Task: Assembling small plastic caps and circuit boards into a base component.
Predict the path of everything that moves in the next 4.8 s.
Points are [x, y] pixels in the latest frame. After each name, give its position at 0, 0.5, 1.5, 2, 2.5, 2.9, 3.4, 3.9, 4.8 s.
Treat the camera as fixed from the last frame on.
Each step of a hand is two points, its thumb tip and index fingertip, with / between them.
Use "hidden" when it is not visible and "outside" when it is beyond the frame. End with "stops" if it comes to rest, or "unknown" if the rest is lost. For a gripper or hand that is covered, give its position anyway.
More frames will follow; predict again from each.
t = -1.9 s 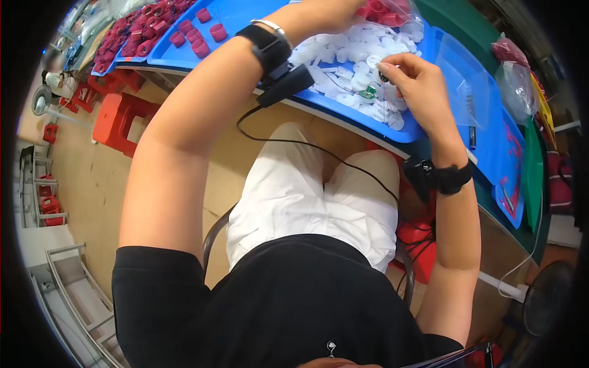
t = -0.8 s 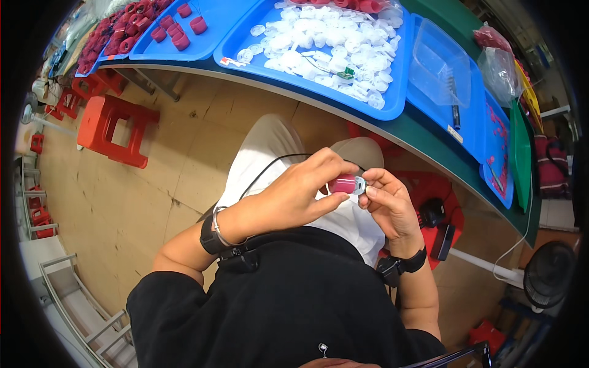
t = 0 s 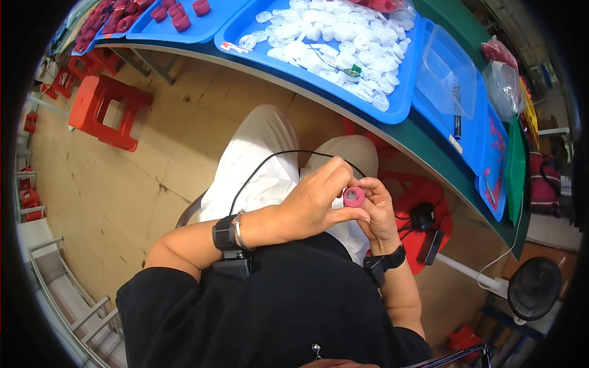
magenta plastic cap: [353, 197] [350, 199] [345, 194] [331, 177] [320, 179] [329, 182] [333, 191] [337, 195] [334, 190]
wired circuit board with white disc: [352, 195] [348, 198] [343, 193] [331, 186] [319, 179] [329, 182] [333, 190] [338, 195] hidden
tiny pink button: hidden hidden hidden hidden hidden [487, 174] [347, 189] [348, 193] hidden
left hand: [363, 220]/[356, 186] [356, 216]/[350, 191] [348, 205]/[351, 184] [326, 164]/[336, 167] [317, 162]/[333, 173] [328, 165]/[347, 177] [338, 205]/[339, 186] [340, 206]/[349, 186] [338, 200]/[341, 183]
right hand: [360, 198]/[359, 181] [365, 196]/[355, 178] [356, 190]/[345, 172] [403, 189]/[400, 174] [484, 170]/[487, 170] [487, 181]/[486, 175] [355, 192]/[351, 184] [353, 195]/[350, 190] [345, 189]/[344, 182]

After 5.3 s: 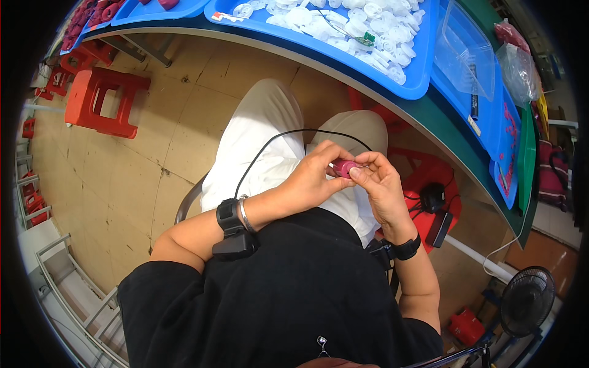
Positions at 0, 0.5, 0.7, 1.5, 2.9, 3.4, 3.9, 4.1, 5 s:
magenta plastic cap: [345, 168] [343, 169] [344, 169] [342, 172] [338, 174] [335, 168] [332, 162] [331, 162] outside
left hand: [349, 182]/[350, 161] [349, 181]/[349, 159] [349, 182]/[350, 160] [348, 184]/[349, 165] [344, 180]/[342, 167] [334, 179]/[330, 172] [347, 176]/[342, 164] [346, 172]/[343, 161] outside
right hand: [355, 170]/[357, 158] [355, 171]/[354, 165] [357, 170]/[353, 167] [353, 169]/[353, 167] [345, 174]/[348, 172] [343, 177]/[342, 175] [358, 162]/[354, 157] [354, 162]/[351, 157] [415, 72]/[413, 56]

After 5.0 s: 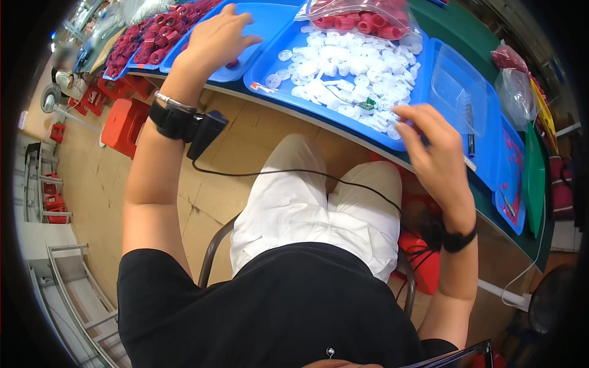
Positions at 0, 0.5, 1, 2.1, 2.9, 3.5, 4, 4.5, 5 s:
magenta plastic cap: hidden hidden hidden [359, 197] [357, 205] [353, 208] [361, 212] [365, 221] [367, 224]
wired circuit board with white disc: [367, 104] [373, 103] [393, 88] [371, 205] [369, 205] [365, 208] [360, 210] [365, 219] hidden
left hand: [256, 41]/[250, 24] [345, 27]/[350, 18] [340, 31]/[353, 23] [356, 202]/[362, 183] [358, 203]/[366, 192] [358, 219]/[361, 199] [360, 222]/[373, 201] [361, 228]/[374, 209] [362, 230]/[376, 214]
right hand: [405, 125]/[402, 112] [371, 105]/[372, 99] [391, 93]/[393, 84] [377, 206]/[372, 196] [373, 205]/[375, 199] [374, 206]/[370, 201] [372, 211]/[369, 202] [374, 218]/[371, 204] [379, 215]/[369, 200]

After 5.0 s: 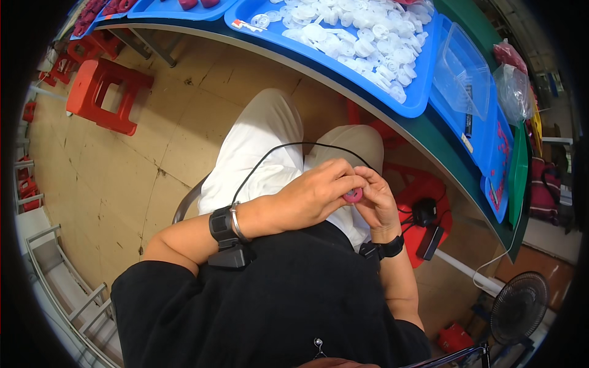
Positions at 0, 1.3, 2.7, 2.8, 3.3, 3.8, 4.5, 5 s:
magenta plastic cap: [353, 194] [342, 184] [339, 179] [331, 177] [332, 178] [334, 184] [333, 188] [330, 193]
wired circuit board with white disc: hidden [341, 183] [332, 176] [331, 175] [333, 177] [336, 182] hidden hidden
tiny pink button: hidden hidden hidden hidden hidden [379, 191] [340, 183] [337, 187]
left hand: [348, 201]/[366, 184] [345, 193]/[356, 172] [335, 173]/[348, 168] [327, 167]/[340, 169] [326, 159]/[343, 171] [332, 162]/[348, 177] [333, 166]/[342, 184] [334, 171]/[338, 190]
right hand: [367, 185]/[356, 168] [355, 180]/[343, 165] [497, 172]/[498, 169] [496, 166]/[497, 163] [492, 165]/[493, 165] [391, 193]/[389, 188] [345, 185]/[344, 185] [340, 189]/[343, 183]

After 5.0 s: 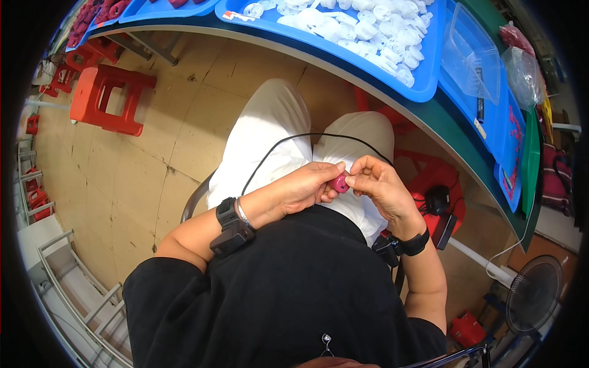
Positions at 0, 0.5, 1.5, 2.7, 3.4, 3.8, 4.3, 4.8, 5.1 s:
magenta plastic cap: [340, 183] [337, 182] [328, 183] [336, 148] outside hidden hidden hidden hidden
left hand: [342, 160]/[348, 180] [341, 162]/[344, 178] [333, 170]/[337, 178] [343, 145]/[344, 145] [173, 2]/outside outside outside outside outside
right hand: [349, 180]/[352, 173] [343, 180]/[343, 174] [330, 177]/[332, 175] [342, 157]/[343, 162] [379, 166]/[386, 166] [383, 164]/[388, 162] [396, 163]/[401, 162] [479, 144]/[482, 145] [494, 147]/[491, 148]

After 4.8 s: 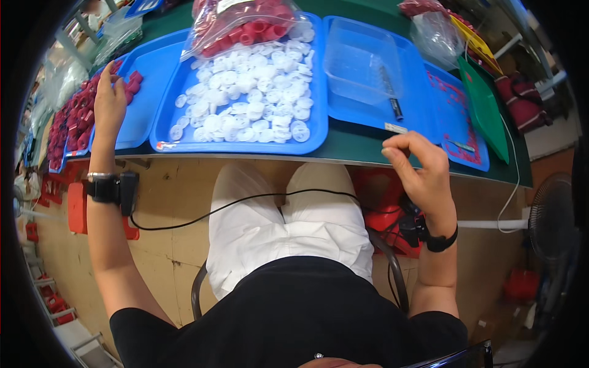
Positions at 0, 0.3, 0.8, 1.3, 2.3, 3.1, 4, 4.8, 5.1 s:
clear tub of circuit boards: [118, 39] [118, 39] [118, 39] [118, 43] [139, 32] [165, 20] [161, 103] [213, 90] [213, 90]
empty clear plastic tub: [363, 61] [363, 61] [363, 61] [363, 61] [363, 61] [363, 61] [363, 61] [453, 59] [396, 66]
left hand: [120, 78]/[115, 61] [164, 78]/[172, 42] [118, 49]/[119, 43] [134, 34]/[133, 27] [158, 29]/[159, 20] [142, 15]/[146, 10] [263, 120]/[256, 89] [298, 135]/[310, 109] [373, 71]/[358, 74]
right hand: [389, 149]/[393, 147] [412, 139]/[410, 141] [310, 158]/[307, 143] [312, 182]/[305, 150] [318, 178]/[306, 161] [310, 164]/[298, 143] [357, 102]/[362, 81] [461, 96]/[459, 89] [411, 135]/[409, 116]

